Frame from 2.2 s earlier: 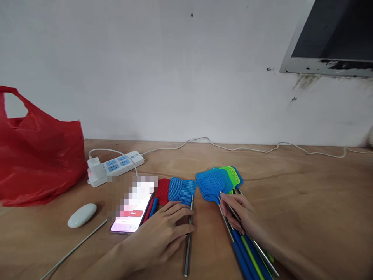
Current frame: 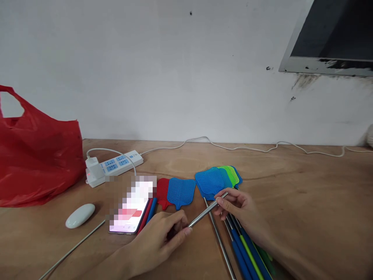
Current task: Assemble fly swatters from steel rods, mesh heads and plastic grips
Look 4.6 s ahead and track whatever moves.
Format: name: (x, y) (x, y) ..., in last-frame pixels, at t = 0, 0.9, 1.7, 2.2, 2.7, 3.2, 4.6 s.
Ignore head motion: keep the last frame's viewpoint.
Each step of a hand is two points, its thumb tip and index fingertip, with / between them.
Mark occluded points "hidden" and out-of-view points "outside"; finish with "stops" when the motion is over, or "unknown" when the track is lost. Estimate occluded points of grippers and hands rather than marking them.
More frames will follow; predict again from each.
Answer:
steel rod: (199, 217) (200, 218) (205, 214) (202, 214) (200, 211) (196, 217) (192, 219)
left hand: (190, 230)/(184, 237) (192, 229)/(179, 245) (191, 230)/(182, 246) (189, 232)/(183, 243) (188, 230)/(185, 243) (191, 232)/(185, 247) (192, 227)/(177, 244)
right hand: (215, 199)/(215, 201) (226, 192)/(223, 197) (234, 184)/(231, 188) (229, 184)/(233, 184) (228, 186)/(226, 181) (221, 197)/(215, 188) (220, 197)/(211, 188)

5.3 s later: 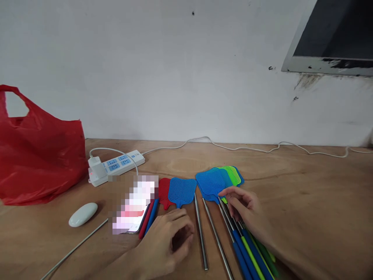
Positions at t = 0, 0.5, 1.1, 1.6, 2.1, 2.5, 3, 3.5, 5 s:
steel rod: (201, 232) (210, 231) (211, 239) stops
steel rod: (234, 228) (234, 228) (234, 228) (234, 229) (236, 227) (241, 219) (249, 215) (260, 222) (206, 216)
blue mesh swatter head: (214, 181) (214, 181) (214, 181) (214, 181) (214, 175) (230, 164) (224, 166) (216, 170) (252, 176)
blue plastic grip: (246, 254) (246, 254) (246, 254) (246, 255) (248, 255) (248, 249) (266, 246) (286, 252) (193, 227)
left hand: (190, 239)/(192, 243) (194, 258)/(215, 230) (196, 257)/(213, 225) (196, 264)/(215, 231) (197, 264)/(215, 230) (196, 264)/(214, 232) (198, 262)/(214, 234) (197, 250)/(210, 236) (198, 227)/(194, 238)
right hand: (225, 195)/(219, 197) (226, 195)/(220, 198) (227, 194)/(220, 196) (222, 203)/(229, 211) (223, 200)/(229, 209) (231, 188)/(240, 196) (232, 184)/(232, 194) (230, 186)/(236, 202) (226, 191)/(222, 198)

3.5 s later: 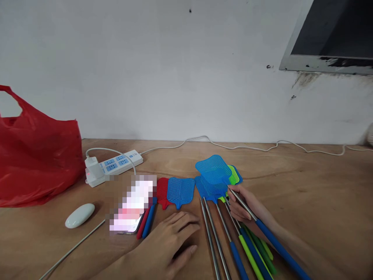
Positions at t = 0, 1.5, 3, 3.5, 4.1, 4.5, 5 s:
steel rod: (257, 221) (204, 215) (232, 214) (230, 217) (230, 219) (250, 228) (250, 239)
blue mesh swatter head: (213, 170) (249, 175) (237, 155) (232, 158) (229, 159) (211, 169) (190, 191)
blue plastic grip: (282, 250) (190, 227) (164, 211) (165, 212) (158, 211) hidden hidden
left hand: (194, 249)/(207, 235) (196, 227)/(192, 237) (168, 206)/(162, 214) (169, 209)/(159, 215) (160, 206)/(154, 213) (174, 208)/(170, 215) (177, 198)/(174, 184)
right hand: (227, 185)/(234, 201) (223, 190)/(220, 197) (230, 182)/(228, 191) (225, 184)/(225, 194) (224, 186)/(224, 196) (225, 186)/(220, 200) (212, 211)/(225, 231)

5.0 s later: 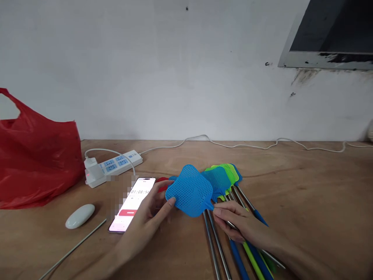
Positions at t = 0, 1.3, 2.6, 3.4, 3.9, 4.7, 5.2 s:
steel rod: (217, 239) (217, 239) (217, 239) (217, 239) (207, 238) stops
steel rod: (210, 240) (210, 240) (210, 240) (210, 240) (202, 238) stops
steel rod: (249, 237) (251, 229) (234, 214) (217, 233) (210, 236) (209, 237) (208, 238)
blue mesh swatter head: (189, 191) (175, 193) stops
left hand: (176, 197)/(174, 184) (165, 185)/(165, 172) (174, 206)/(182, 204) (182, 226)/(191, 227) (185, 239)/(197, 233) (186, 246)/(204, 221) (187, 247)/(203, 221)
right hand: (212, 209)/(225, 229) (220, 189)/(229, 210) (231, 177)/(226, 187) (211, 204)/(210, 205) (217, 220)/(215, 225) (210, 222)/(202, 218) (218, 200)/(222, 207)

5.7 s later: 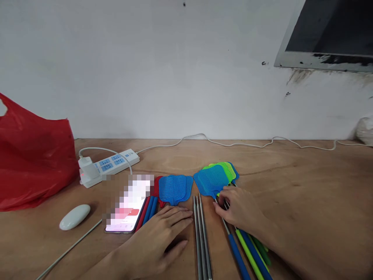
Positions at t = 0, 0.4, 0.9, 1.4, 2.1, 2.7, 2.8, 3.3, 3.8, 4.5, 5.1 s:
steel rod: (228, 232) (231, 226) (235, 223) (230, 210) (200, 206) (197, 211) (197, 211) (197, 213) (204, 209) (223, 201) (221, 209)
blue mesh swatter head: (210, 181) (210, 177) (210, 169) (230, 162) (241, 170) (242, 174) (243, 175) (245, 174) (245, 174) (249, 160) (240, 163)
blue plastic grip: (239, 257) (243, 254) (249, 249) (230, 240) (188, 218) (182, 223) (182, 223) (187, 221) (189, 222) (164, 205) (160, 205)
left hand: (185, 244)/(202, 221) (185, 245)/(200, 221) (187, 248)/(202, 221) (187, 241)/(197, 227) (186, 217)/(176, 239) (188, 225)/(179, 241) (187, 224)/(180, 243) (187, 221)/(180, 244) (192, 226)/(186, 243) (169, 202)/(172, 189) (162, 202)/(162, 196)
right hand: (216, 200)/(224, 208) (216, 195)/(223, 204) (216, 186)/(222, 197) (227, 176)/(226, 184) (222, 182)/(217, 187) (219, 192)/(215, 194) (219, 193)/(216, 195) (219, 190)/(216, 192) (217, 194)/(215, 198) (230, 175)/(230, 184) (223, 180)/(223, 188)

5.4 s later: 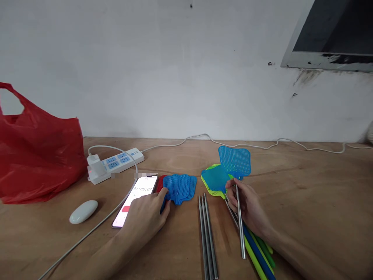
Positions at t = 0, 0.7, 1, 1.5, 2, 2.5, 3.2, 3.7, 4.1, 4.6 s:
steel rod: (240, 220) (250, 234) (251, 242) (253, 231) (253, 232) (252, 229) (252, 220) (247, 229) (247, 229) (251, 229)
blue mesh swatter head: (235, 162) (200, 178) (189, 194) (178, 185) (184, 195) (187, 199) (208, 180) (191, 193) (183, 191) (181, 189)
blue plastic grip: (164, 205) (160, 224) (160, 224) (160, 224) (160, 224) (160, 224) hidden hidden hidden hidden
left hand: (166, 200)/(165, 198) (171, 191)/(173, 179) (176, 193)/(176, 181) (169, 182)/(169, 174) (175, 189)/(174, 181) (177, 192)/(176, 183) (179, 196)/(181, 192) (182, 208)/(188, 189) (184, 211)/(184, 189) (181, 207)/(184, 190)
right hand: (233, 178)/(228, 189) (219, 199)/(229, 217) (213, 213)/(227, 230) (221, 201)/(231, 217) (221, 200)/(233, 218) (219, 194)/(218, 207) (224, 185)/(215, 183) (213, 200)/(201, 193) (212, 201)/(202, 192) (229, 182)/(235, 202)

